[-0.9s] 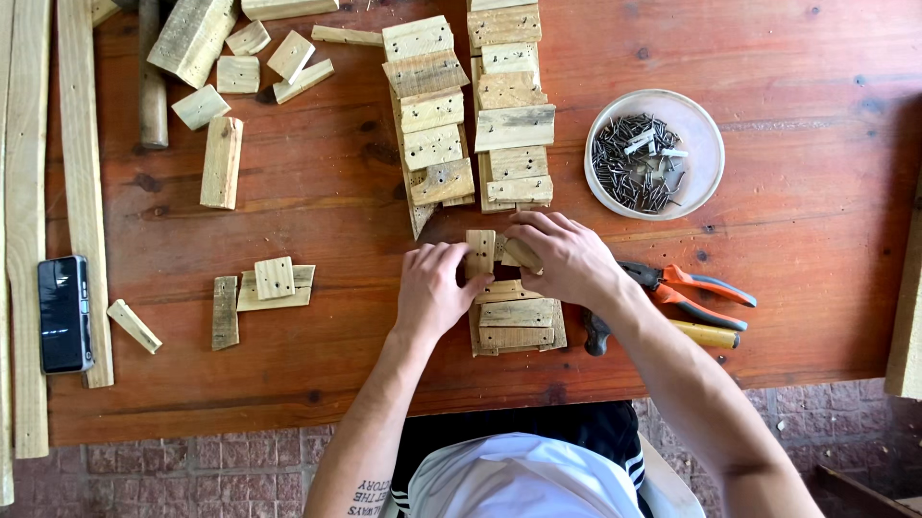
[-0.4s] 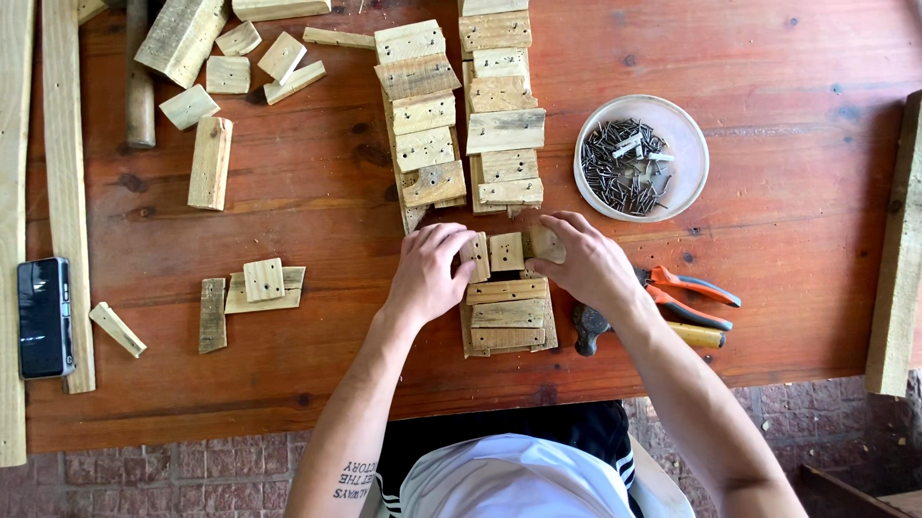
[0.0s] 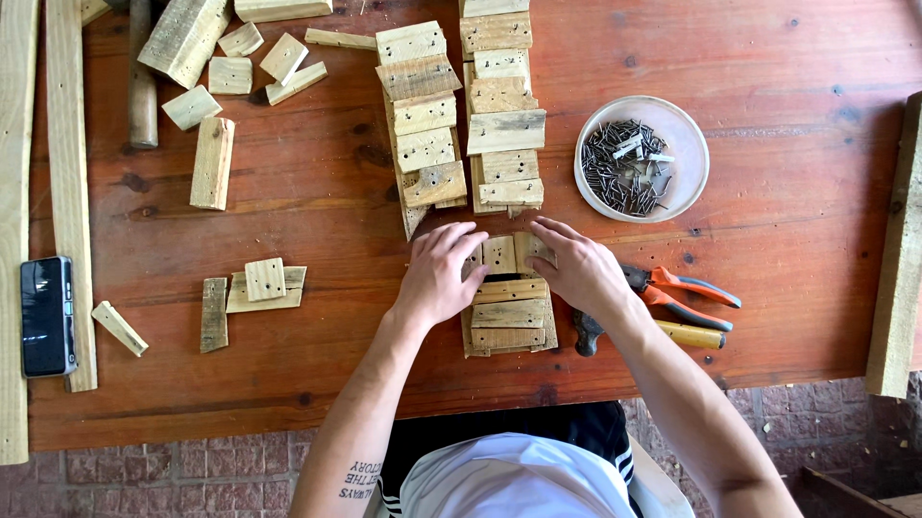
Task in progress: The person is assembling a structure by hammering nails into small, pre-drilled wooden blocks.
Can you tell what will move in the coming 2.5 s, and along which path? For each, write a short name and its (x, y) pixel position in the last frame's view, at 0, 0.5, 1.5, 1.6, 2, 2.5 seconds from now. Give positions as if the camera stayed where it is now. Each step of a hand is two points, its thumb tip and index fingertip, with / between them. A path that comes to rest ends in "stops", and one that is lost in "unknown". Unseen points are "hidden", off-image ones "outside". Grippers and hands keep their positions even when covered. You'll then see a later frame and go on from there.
round plastic container of nails: (641, 158) (641, 158) (653, 155) (653, 160) (650, 183) (639, 191)
left hand: (484, 267)/(487, 237) (492, 265)/(495, 235) (479, 274)/(461, 244) stops
right hand: (531, 263)/(529, 224) (535, 270)/(533, 227) (601, 244)/(607, 210) (601, 245)/(605, 214) (626, 255)/(635, 229) (632, 230)/(633, 232)

